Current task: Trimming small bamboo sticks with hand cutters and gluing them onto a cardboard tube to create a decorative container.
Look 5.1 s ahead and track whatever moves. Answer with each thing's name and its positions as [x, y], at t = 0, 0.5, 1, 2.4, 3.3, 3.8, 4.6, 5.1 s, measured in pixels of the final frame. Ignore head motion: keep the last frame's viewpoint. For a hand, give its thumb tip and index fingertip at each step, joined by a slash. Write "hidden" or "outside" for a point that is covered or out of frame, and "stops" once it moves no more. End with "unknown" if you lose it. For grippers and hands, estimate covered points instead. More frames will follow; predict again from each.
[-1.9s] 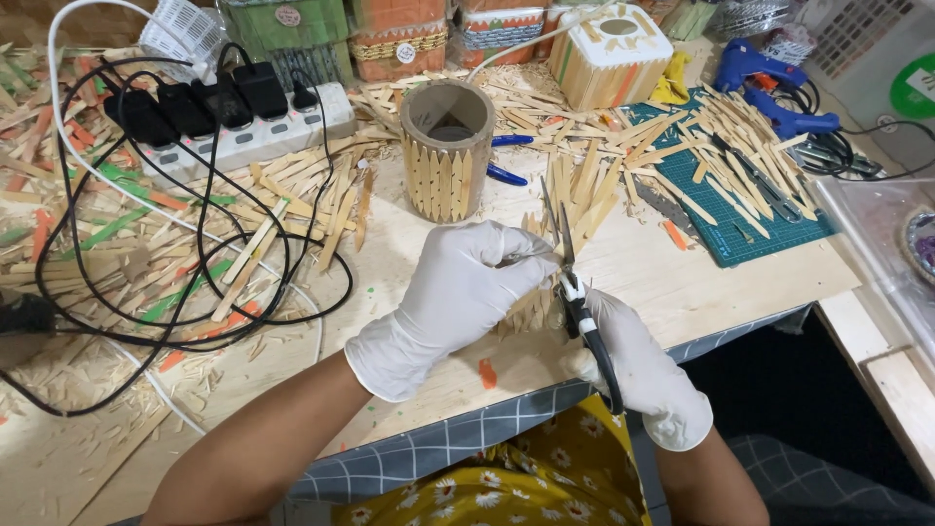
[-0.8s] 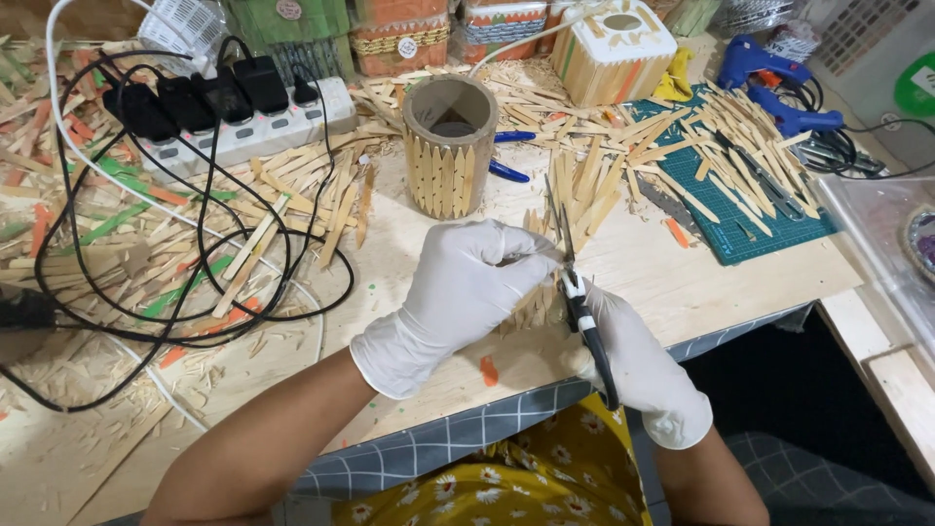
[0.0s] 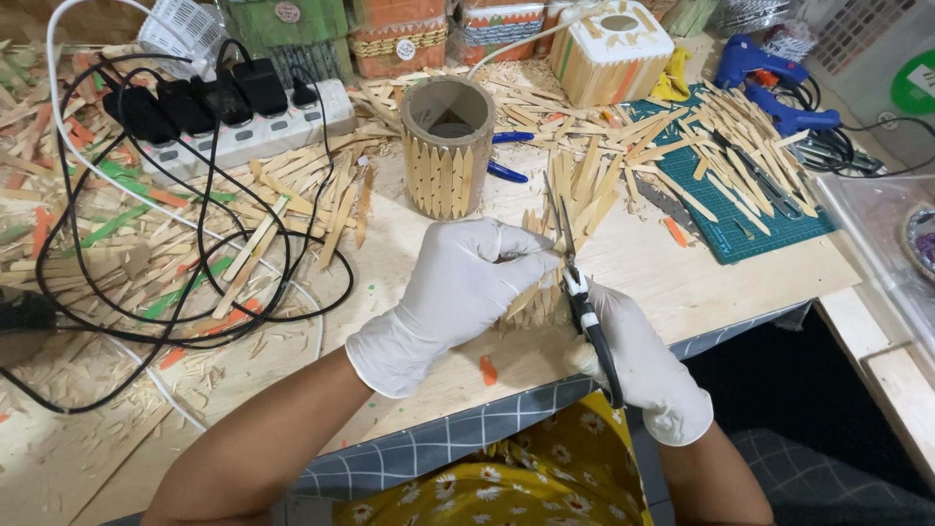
black and white scissors: [576, 281] [575, 282] [573, 283] [707, 155] stops
blue-handled cutters: [503, 155] [503, 155] [503, 155] [480, 161] [420, 215] [402, 214] [411, 224] [416, 234]
pointed bamboo stick: [545, 253] [546, 255] [545, 257] [407, 241] [405, 227] [416, 236] [418, 237] [420, 250]
left hand: [549, 254]/[551, 257] [550, 260]/[551, 261] [546, 259]/[548, 268] [407, 249]/[419, 250] [413, 240]/[404, 226] [415, 253]/[406, 237] [418, 252]/[409, 239] [419, 262]/[417, 248]
right hand: [568, 360]/[571, 332] [558, 357]/[571, 337] [556, 360]/[568, 339] [485, 186]/[486, 130] [486, 257]/[461, 235] [463, 265]/[453, 232] [465, 264]/[458, 238] [470, 263]/[456, 255]

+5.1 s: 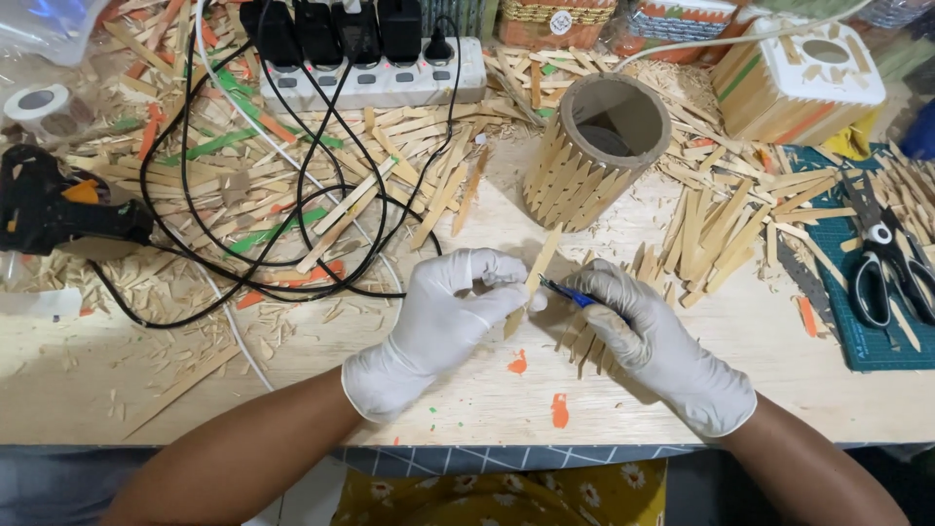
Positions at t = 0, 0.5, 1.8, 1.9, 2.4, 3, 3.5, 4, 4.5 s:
blue-handled cutters: [576, 295] [575, 285] [599, 311] [608, 299] [572, 279] [566, 285] stops
pointed bamboo stick: [535, 276] [533, 262] [517, 319] [529, 279] [513, 239] [509, 234] [517, 241] [517, 240] [524, 246]
left hand: [529, 289]/[532, 273] [532, 276]/[523, 259] [513, 333]/[521, 329] [533, 294]/[534, 282] [519, 252]/[512, 232] [512, 243]/[502, 225] [515, 254]/[505, 228] [516, 255]/[507, 231] [522, 261]/[515, 239]
right hand: [582, 304]/[562, 283] [579, 302]/[568, 272] [610, 339]/[577, 286] [612, 331]/[581, 276] [561, 309]/[581, 245] [560, 310]/[571, 255] [568, 303]/[572, 268] stops

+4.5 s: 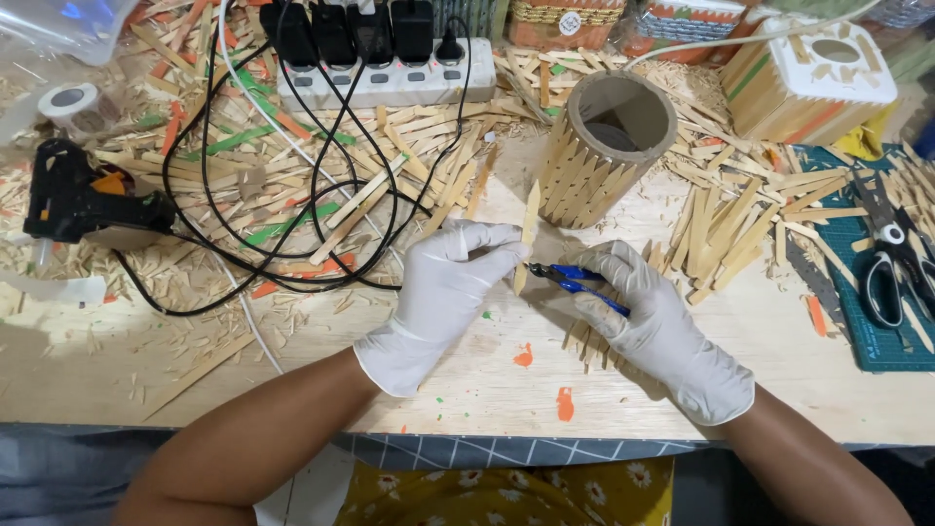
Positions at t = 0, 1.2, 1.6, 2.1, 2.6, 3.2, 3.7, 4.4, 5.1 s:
blue-handled cutters: [571, 278] [586, 270] [580, 273] [588, 282] [584, 299] [664, 260] [646, 268] [609, 289] [590, 266]
pointed bamboo stick: [527, 237] [547, 221] [541, 223] [549, 244] [555, 281] [557, 226] [560, 282] [530, 254] [521, 206]
left hand: [525, 252]/[519, 230] [533, 261]/[526, 243] [530, 263]/[531, 247] [541, 283]/[546, 269] [531, 308]/[537, 301] [525, 263]/[525, 248] [519, 284]/[520, 278] [581, 291]/[576, 270] [497, 249]/[514, 224]
right hand: [567, 295]/[574, 260] [588, 286]/[586, 250] [586, 285]/[576, 255] [583, 294]/[584, 256] [590, 316]/[581, 273] [616, 285]/[631, 234] [593, 287]/[605, 273] [558, 292]/[558, 269] [592, 281]/[584, 262]

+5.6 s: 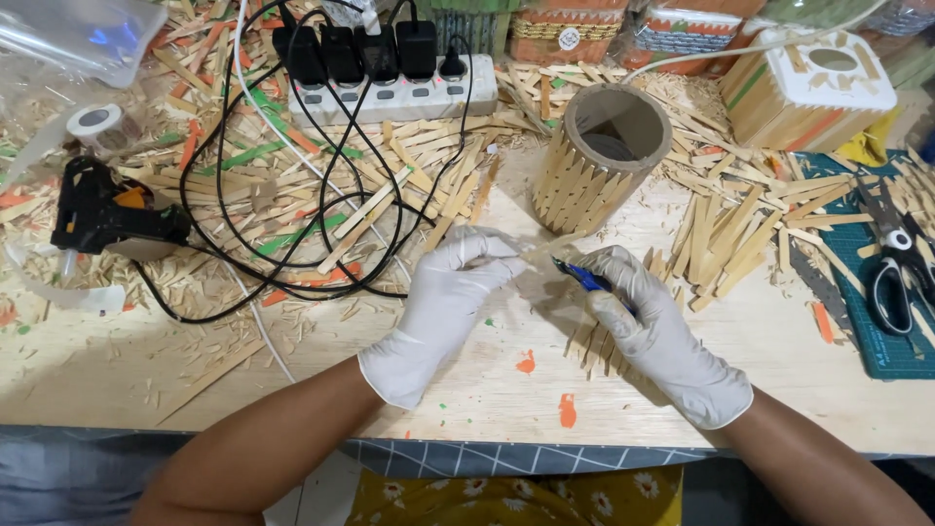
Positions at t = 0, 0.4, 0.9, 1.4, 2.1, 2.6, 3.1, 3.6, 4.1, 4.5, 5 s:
blue-handled cutters: [583, 276] [580, 278] [580, 281] [580, 282] [576, 284] [577, 287] [579, 290] [588, 296] [622, 268] [582, 273] [636, 259]
pointed bamboo stick: [538, 253] [518, 233] [549, 221] [547, 219] [551, 215] [551, 216] [560, 220] [560, 223] [570, 239] [549, 218] [562, 237]
left hand: [529, 258]/[522, 249] [533, 267]/[530, 264] [537, 273]/[534, 263] [539, 272]/[536, 265] [542, 275]/[536, 265] [545, 279]/[539, 271] [550, 283]/[545, 278] [552, 289]/[552, 291] [545, 301]/[546, 293] [539, 278]/[537, 272] [541, 289]/[540, 292]
right hand: [586, 290]/[574, 272] [582, 292]/[572, 265] [576, 296]/[576, 264] [580, 293]/[570, 265] [578, 296]/[565, 272] [575, 295]/[567, 283] [577, 296]/[567, 286] [577, 311]/[576, 286] [618, 290]/[615, 253] [574, 298]/[598, 237] [618, 278]/[637, 227]

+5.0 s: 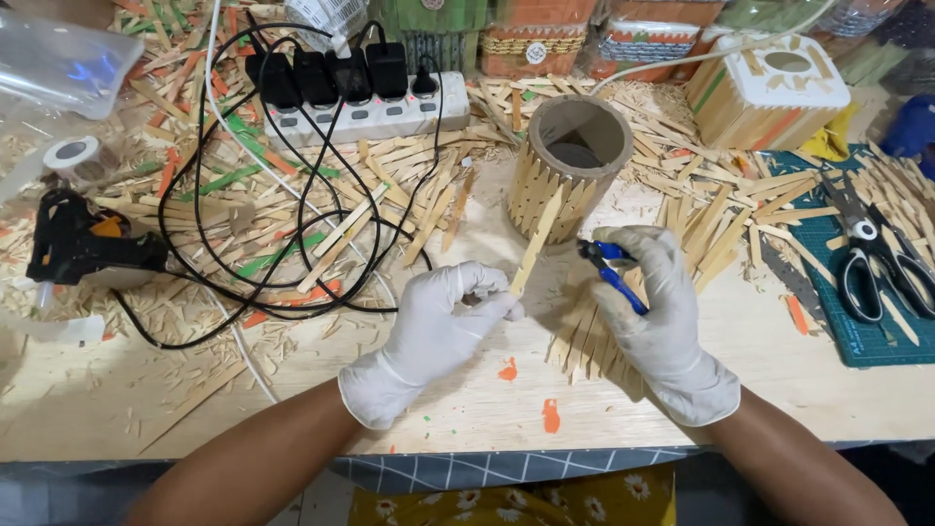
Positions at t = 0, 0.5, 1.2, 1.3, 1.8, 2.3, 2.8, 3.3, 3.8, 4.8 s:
blue-handled cutters: [608, 264] [635, 258] [600, 273] [601, 274] [616, 264] [588, 271] [561, 290] [561, 293] [570, 297] [566, 299]
pointed bamboo stick: [535, 247] [566, 322] [536, 350] [537, 350] [543, 340] [510, 272] [512, 280] [518, 282] [520, 284] [521, 294]
left hand: [518, 298]/[516, 302] [539, 353]/[537, 337] [541, 349]/[554, 342] [539, 348]/[552, 340] [537, 315]/[548, 318] [513, 292]/[507, 278] [518, 298]/[510, 280] [524, 299]/[516, 279] [518, 299]/[515, 279] [524, 306]/[521, 282]
right hand: [590, 284]/[607, 233] [564, 274]/[579, 267] [533, 297]/[552, 292] [534, 298]/[555, 293] [545, 287]/[566, 282] [599, 283]/[579, 258] [571, 301]/[556, 287] [567, 306]/[556, 285] [564, 301]/[557, 281] [568, 306]/[550, 304]

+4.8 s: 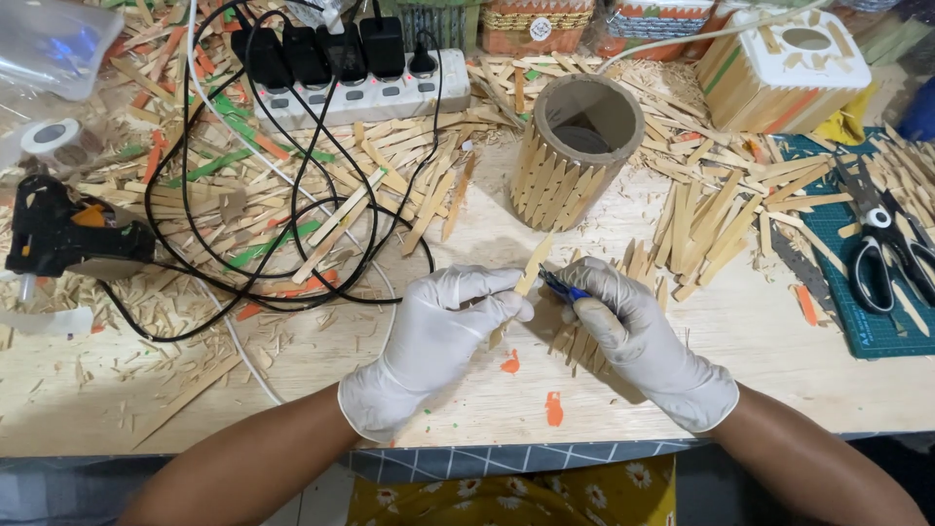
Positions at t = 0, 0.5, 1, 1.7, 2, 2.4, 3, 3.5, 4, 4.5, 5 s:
blue-handled cutters: [570, 291] [581, 292] [574, 275] [740, 159] [736, 251] [747, 251] [561, 273] [565, 282] [568, 285] [572, 286] [625, 233]
pointed bamboo stick: [523, 285] [530, 302] [518, 277] [512, 270] [503, 257] [516, 281] [505, 273] [515, 286] [516, 289] [517, 289] [502, 294]
left hand: [526, 297]/[523, 272] [527, 315]/[534, 308] [515, 298]/[514, 272] [511, 292]/[504, 266] [502, 274]/[505, 260] [518, 296]/[516, 276] [519, 292]/[513, 261] [527, 299]/[526, 268] [531, 305]/[527, 271] [527, 300]/[525, 269] [507, 299]/[509, 267]
right hand: [572, 298]/[553, 295] [574, 310]/[568, 274] [573, 296]/[589, 253] [723, 171]/[771, 133] [722, 255]/[777, 264] [730, 258]/[790, 250] [558, 289]/[552, 258] [563, 296]/[558, 264] [562, 294]/[556, 265] [573, 295]/[571, 272] [620, 252]/[645, 218]

